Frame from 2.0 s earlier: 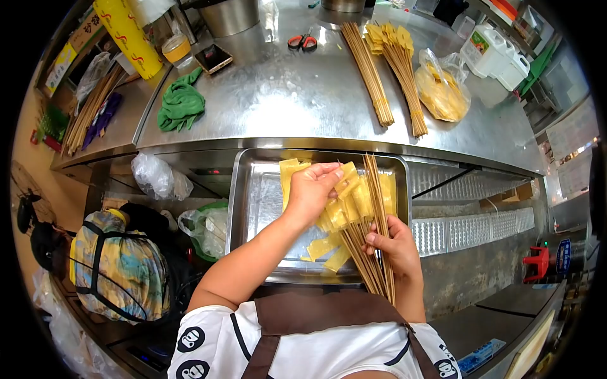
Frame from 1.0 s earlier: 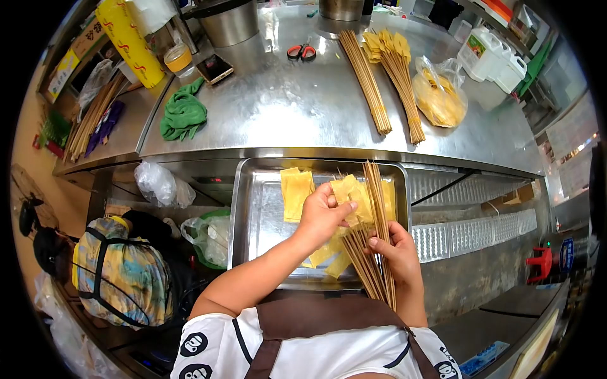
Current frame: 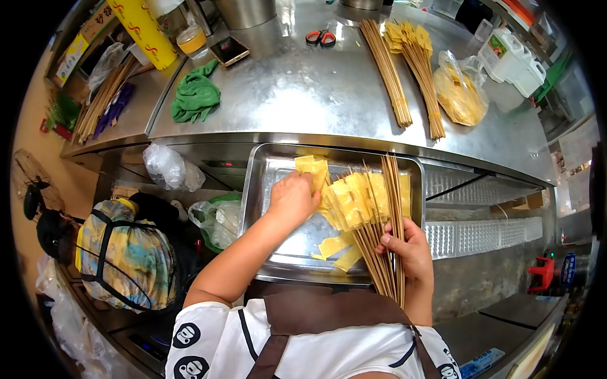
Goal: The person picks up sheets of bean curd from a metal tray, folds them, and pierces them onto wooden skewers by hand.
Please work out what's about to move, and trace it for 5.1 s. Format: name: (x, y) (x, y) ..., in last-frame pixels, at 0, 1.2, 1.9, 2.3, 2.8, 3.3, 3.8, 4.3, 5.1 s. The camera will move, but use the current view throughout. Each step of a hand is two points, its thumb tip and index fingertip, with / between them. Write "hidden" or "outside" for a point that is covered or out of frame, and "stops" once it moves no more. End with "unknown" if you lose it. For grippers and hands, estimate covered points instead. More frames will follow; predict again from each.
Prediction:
yellow bean curd sheet: (316, 173) (319, 175) (343, 156) (356, 154) (356, 157) (351, 163) (360, 180) (361, 187) (361, 182)
left hand: (316, 192)/(306, 183) (325, 194)/(315, 180) (330, 151)/(333, 147) (344, 156)/(346, 148) (352, 167)/(338, 141) (352, 163)/(333, 129) (354, 170)/(355, 165) (358, 182)/(355, 164) (354, 174)/(357, 171)

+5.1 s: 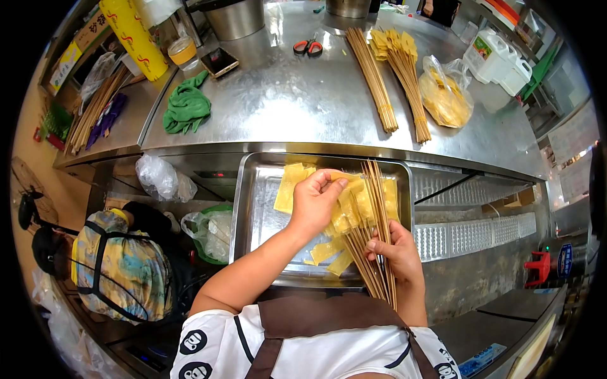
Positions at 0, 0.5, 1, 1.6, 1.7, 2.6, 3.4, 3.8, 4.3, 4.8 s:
yellow bean curd sheet: (347, 186) (348, 178) (349, 182) (351, 188) (351, 188) (355, 195) (346, 201) (359, 198) hidden hidden
yellow bean curd sheet: (285, 188) (285, 188) (285, 188) (285, 188) (285, 188) (285, 188) (291, 181) (318, 169) (338, 156) (338, 176)
left hand: (343, 180)/(345, 177) (335, 168)/(336, 161) (340, 172)/(339, 167) (351, 199)/(342, 180) (354, 205)/(348, 186) (362, 206)/(351, 195) (294, 191)/(285, 185) (310, 166)/(313, 162) (325, 163)/(327, 156) (333, 172)/(314, 144)

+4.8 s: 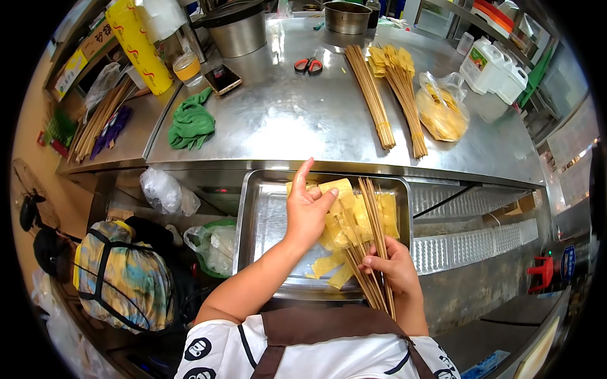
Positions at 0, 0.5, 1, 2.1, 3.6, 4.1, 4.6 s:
yellow bean curd sheet: (337, 193) (344, 205) (336, 185) (345, 204) (349, 215) (341, 218) (344, 217)
left hand: (333, 189)/(315, 162) (337, 200)/(335, 186) (332, 182)/(335, 178) (336, 192)/(338, 190) (360, 221)/(352, 209) (313, 197)/(295, 187) (298, 198)/(290, 195)
right hand: (365, 259)/(372, 252) (366, 259)/(372, 251) (365, 259)/(371, 251) (366, 257)/(372, 250) (370, 256)/(373, 247) (378, 252)/(375, 243) (371, 255)/(373, 247)

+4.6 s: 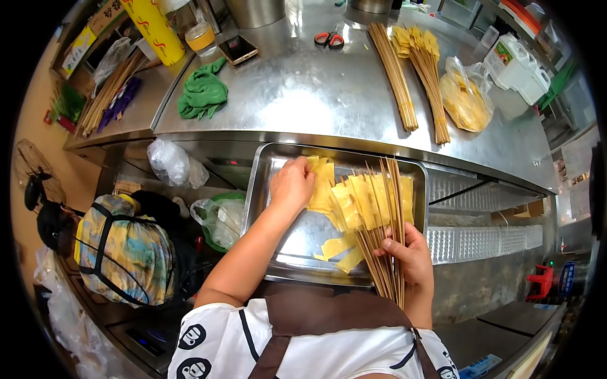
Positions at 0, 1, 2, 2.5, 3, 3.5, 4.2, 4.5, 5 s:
yellow bean curd sheet: (314, 173) (341, 150) (357, 175) (349, 169) (359, 179) (357, 175) (361, 181) (362, 185) (367, 193)
left hand: (312, 174)/(303, 171) (342, 157)/(340, 142) (350, 172)/(350, 166) (344, 163)/(338, 148) (351, 173)/(351, 169) (346, 165)/(346, 156) (356, 191)/(347, 171) (368, 219)/(370, 202) (375, 215)/(371, 200)

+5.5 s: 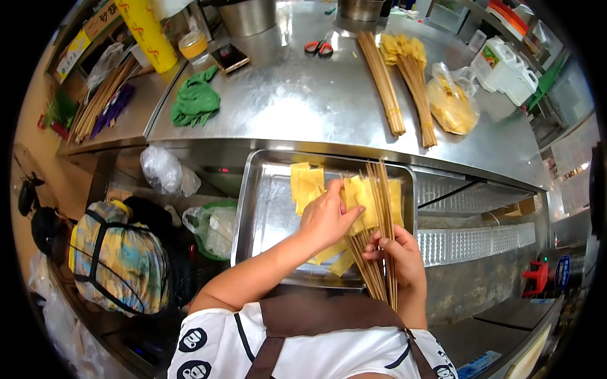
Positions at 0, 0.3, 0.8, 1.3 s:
left hand: (358, 207)/(342, 191) (313, 187)/(301, 181) (305, 189)/(294, 180) (289, 180)/(286, 182)

